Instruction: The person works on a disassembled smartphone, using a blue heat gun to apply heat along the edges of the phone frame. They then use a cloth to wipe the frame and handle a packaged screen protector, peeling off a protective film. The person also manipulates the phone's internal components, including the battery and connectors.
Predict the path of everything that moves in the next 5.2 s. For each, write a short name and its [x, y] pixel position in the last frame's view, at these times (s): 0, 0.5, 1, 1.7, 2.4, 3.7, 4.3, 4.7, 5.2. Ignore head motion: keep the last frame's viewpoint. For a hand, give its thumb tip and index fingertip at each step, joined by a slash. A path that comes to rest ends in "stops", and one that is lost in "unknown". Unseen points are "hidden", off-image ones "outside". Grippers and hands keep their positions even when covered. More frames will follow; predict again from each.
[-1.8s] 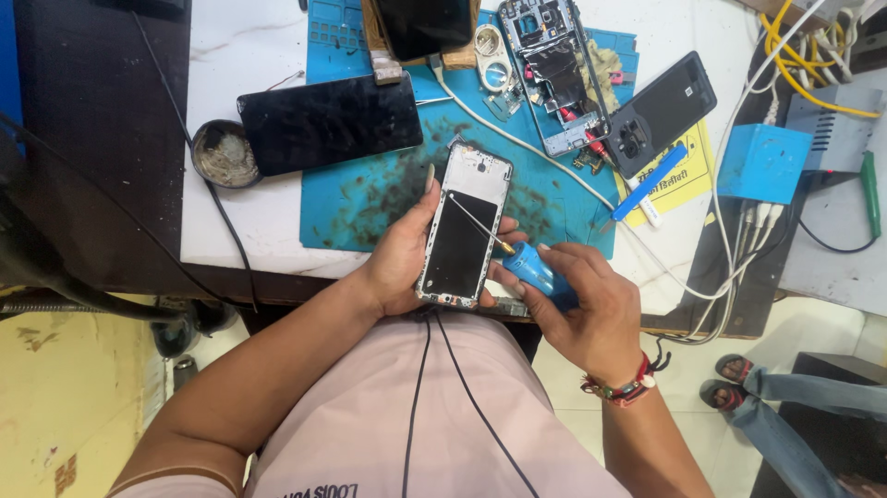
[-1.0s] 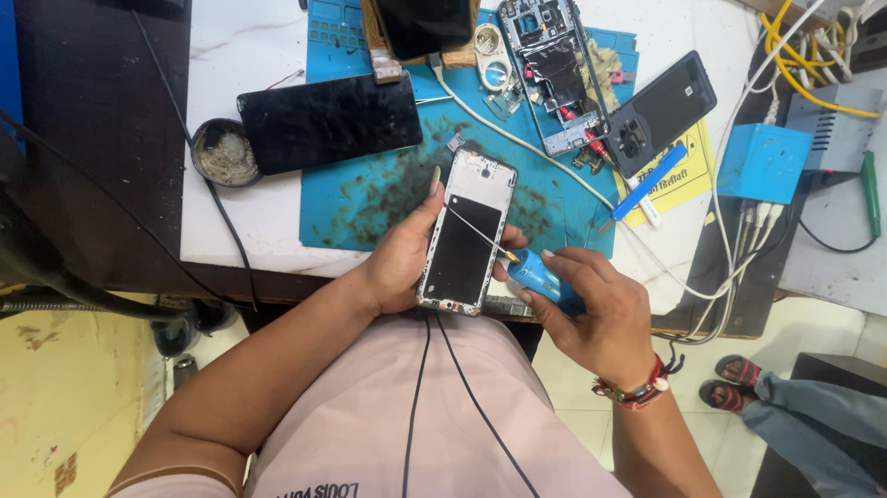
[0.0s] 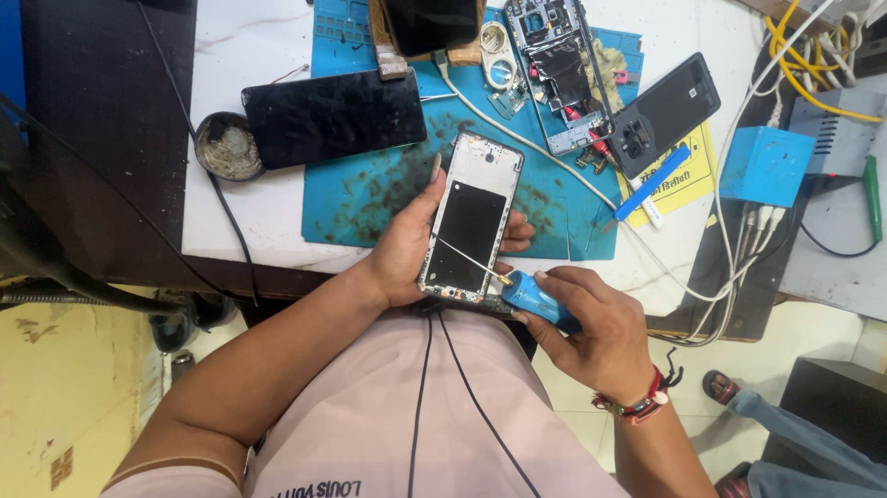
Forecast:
silver and black phone frame: [471, 219] [464, 205] [469, 188] [445, 175] [408, 169] [412, 182] [426, 185] [431, 188] [437, 189]
blue cylindrical tool with metal tip: [543, 303] [534, 320] [518, 336] [560, 314] [534, 312] [507, 297] [507, 294] [506, 292] [503, 288]
left hand: [435, 167]/[514, 205] [425, 157]/[512, 195] [425, 138]/[520, 179] [397, 131]/[494, 167] [350, 174]/[452, 132] [366, 199]/[449, 133] [383, 215]/[459, 138] [398, 223]/[462, 144] [405, 230]/[466, 147]
right hand: [521, 317]/[541, 280] [517, 336]/[526, 296] [505, 353]/[502, 312] [540, 325]/[559, 293] [512, 315]/[543, 289] [485, 302]/[515, 273] [488, 297]/[514, 271] [486, 295]/[512, 268] [485, 295]/[509, 265]

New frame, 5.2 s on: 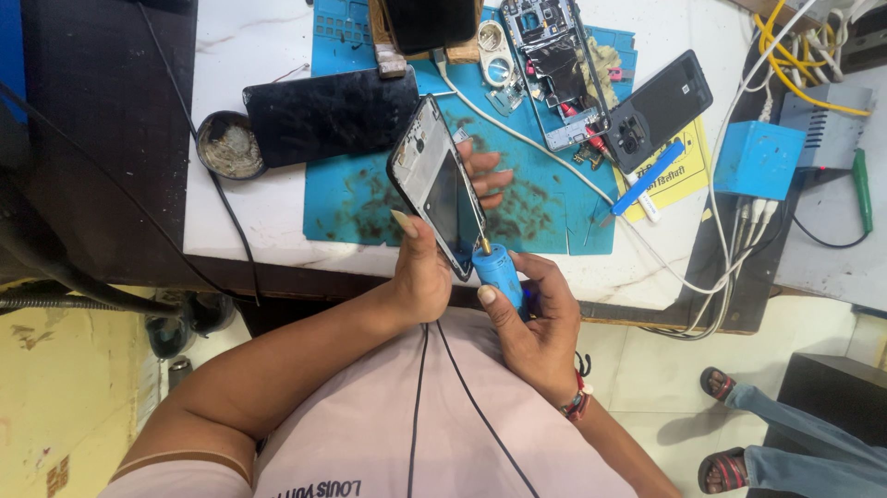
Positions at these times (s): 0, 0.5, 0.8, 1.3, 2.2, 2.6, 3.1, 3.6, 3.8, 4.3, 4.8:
silver and black phone frame: [437, 185] [442, 190] [448, 193] [456, 196] [466, 193] [468, 196] [474, 161] [516, 201] [511, 220] [502, 220] [479, 208]
blue cylindrical tool with metal tip: [503, 284] [501, 280] [503, 273] [506, 266] [502, 279] [529, 289] [693, 232] [681, 235] stops
flat blue pry tool: [647, 178] [647, 178] [647, 178] [647, 178] [647, 178] [647, 178] [647, 178] [647, 178] [647, 178] [629, 192] hidden
left hand: [405, 225]/[466, 143] [412, 229]/[472, 146] [417, 233]/[481, 152] [424, 236]/[492, 160] [420, 216]/[505, 168] [428, 216]/[501, 159] [495, 204]/[465, 118] [447, 201]/[473, 193] [447, 239]/[433, 183] [446, 256]/[433, 154] [436, 240]/[430, 165]
right hand: [485, 292]/[509, 261] [485, 291]/[506, 258] [488, 283]/[509, 251] [492, 275]/[512, 243] [483, 287]/[514, 249] [516, 302]/[545, 265] [664, 235]/[707, 221] [545, 234]/[546, 212] [528, 264]/[529, 237] [638, 208]/[633, 180] [492, 198]/[486, 176]

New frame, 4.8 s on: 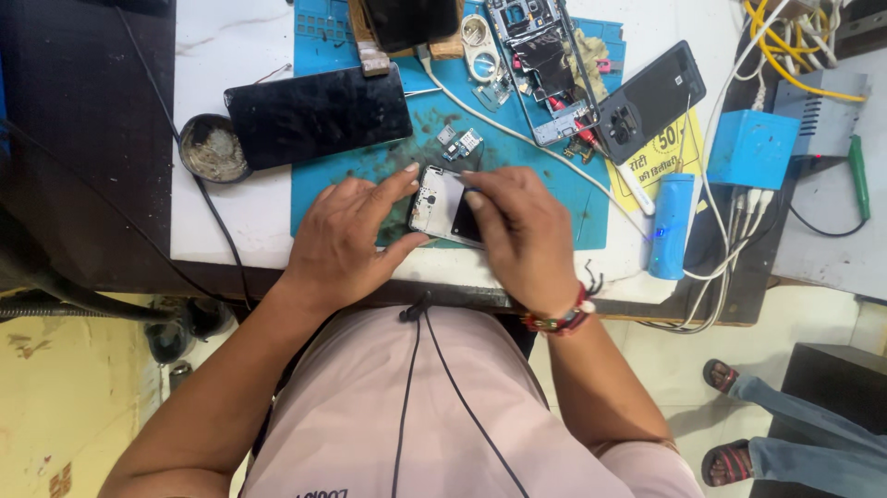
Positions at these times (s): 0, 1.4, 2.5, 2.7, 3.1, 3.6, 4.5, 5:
silver and black phone frame: [464, 210] [467, 210] [473, 211] [478, 209] [482, 204] [471, 209] [471, 210] [479, 206]
flat blue pry tool: hidden hidden hidden hidden hidden hidden [547, 230] [532, 211]
left hand: [422, 243]/[411, 167] [425, 246]/[411, 163] [424, 248]/[399, 156] [422, 249]/[395, 153] [418, 247]/[397, 154] [428, 247]/[403, 160] [425, 247]/[396, 155] [423, 248]/[394, 153]
right hand: [477, 199]/[470, 177] [436, 182]/[440, 172] [432, 193]/[432, 180] [425, 211]/[426, 204] [421, 232]/[421, 220] [447, 185]/[446, 174] [443, 201]/[426, 178] [428, 245]/[419, 224]

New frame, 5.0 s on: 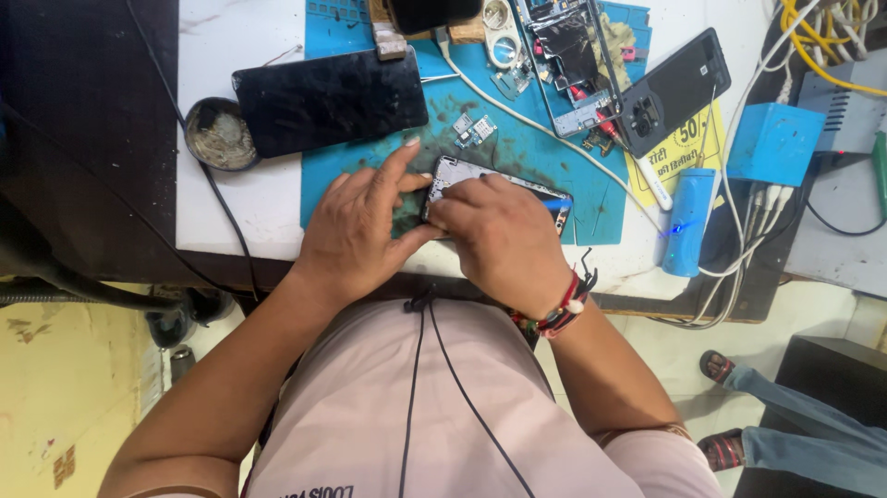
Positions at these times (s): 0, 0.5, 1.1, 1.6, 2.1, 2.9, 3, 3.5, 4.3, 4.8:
silver and black phone frame: [498, 198] [487, 199] [486, 199] [495, 197] [494, 202] [465, 199] stops
flat blue pry tool: [552, 205] hidden hidden [561, 215] hidden hidden hidden hidden hidden [569, 184]
left hand: [437, 240]/[413, 140] [440, 238]/[412, 141] [440, 238]/[414, 140] [434, 239]/[412, 139] [438, 227]/[429, 157] [454, 231]/[429, 172] [455, 241]/[430, 168] [462, 269]/[428, 172] [457, 290]/[429, 166] [457, 288]/[428, 166]
right hand: [444, 236]/[436, 215] [456, 168]/[457, 156] [450, 170]/[450, 157] [437, 228]/[432, 219] [490, 241]/[512, 176] [505, 166]/[496, 122] [478, 151]/[475, 119] [451, 134]/[453, 122] [446, 149]/[445, 140] [447, 150]/[448, 141]

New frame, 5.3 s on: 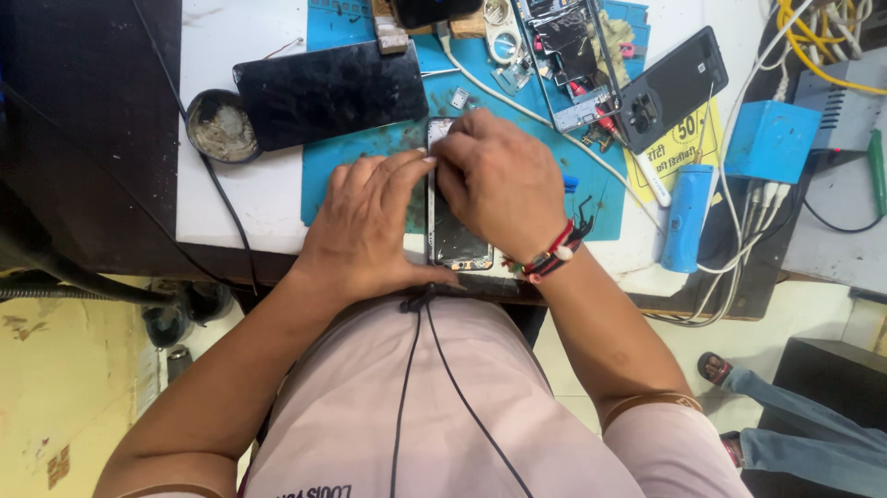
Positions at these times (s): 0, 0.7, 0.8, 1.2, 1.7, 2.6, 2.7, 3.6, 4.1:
silver and black phone frame: [457, 198] [462, 192] [462, 192] [462, 192] [463, 191] [485, 198] [507, 198] [425, 169] [450, 226]
flat blue pry tool: [567, 181] [564, 225] [562, 226] [557, 240] [546, 253] [554, 302] [568, 339] [683, 183] [696, 195]
crumpled yellowish cloth: [615, 43] [615, 43] [615, 43] [615, 43] [615, 43] [615, 43] [615, 43] [615, 43] [639, 30]
left hand: [454, 285]/[426, 159] [455, 276]/[430, 163] [453, 278]/[430, 162] [449, 278]/[432, 160] [437, 265]/[433, 160] [462, 280]/[449, 209] [484, 290]/[460, 194] [331, 116]/[452, 84] [366, 139]/[516, 155]
right hand: [440, 166]/[441, 157] [444, 232]/[435, 216] [444, 238]/[438, 224] [444, 244]/[438, 233] [434, 272]/[430, 264] [523, 214]/[509, 214] [546, 224]/[530, 232] [659, 95]/[663, 84] [664, 39]/[670, 38]

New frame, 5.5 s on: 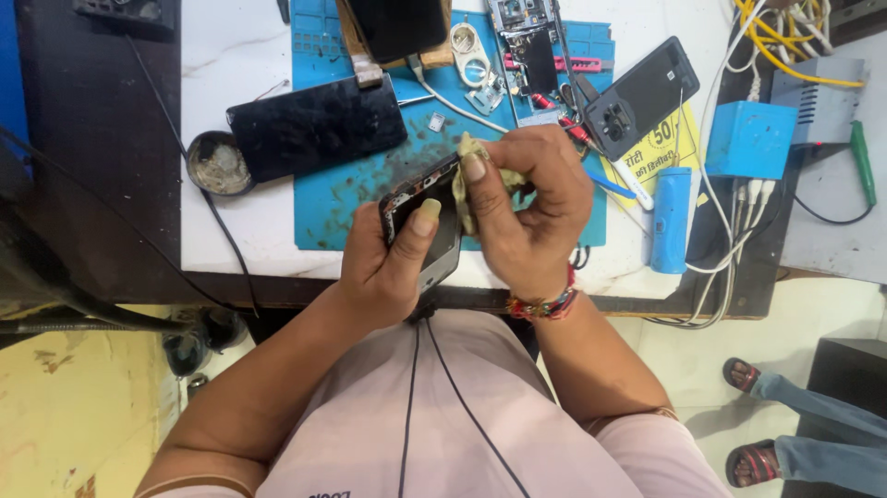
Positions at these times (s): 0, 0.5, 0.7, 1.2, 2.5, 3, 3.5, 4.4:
silver and black phone frame: [424, 228] [394, 190] [425, 232] [341, 143] [404, 168] [425, 184] [423, 186] [421, 174]
crumpled yellowish cloth: [478, 177] [460, 217] [464, 160] [476, 216] [389, 199] [397, 233] [414, 265] [410, 225]
left hand: [431, 211]/[452, 219] [372, 182]/[417, 128] [432, 202]/[441, 192] [268, 120]/[343, 68] [322, 156]/[427, 124] [354, 173]/[452, 142] [348, 141]/[450, 135] [349, 140]/[440, 120]
right hand: [470, 156]/[482, 154] [451, 201]/[462, 197] [469, 162]/[480, 167] [480, 211]/[493, 195] [404, 193]/[396, 178] [416, 229]/[400, 216] [428, 264]/[414, 252] [418, 234]/[415, 221]

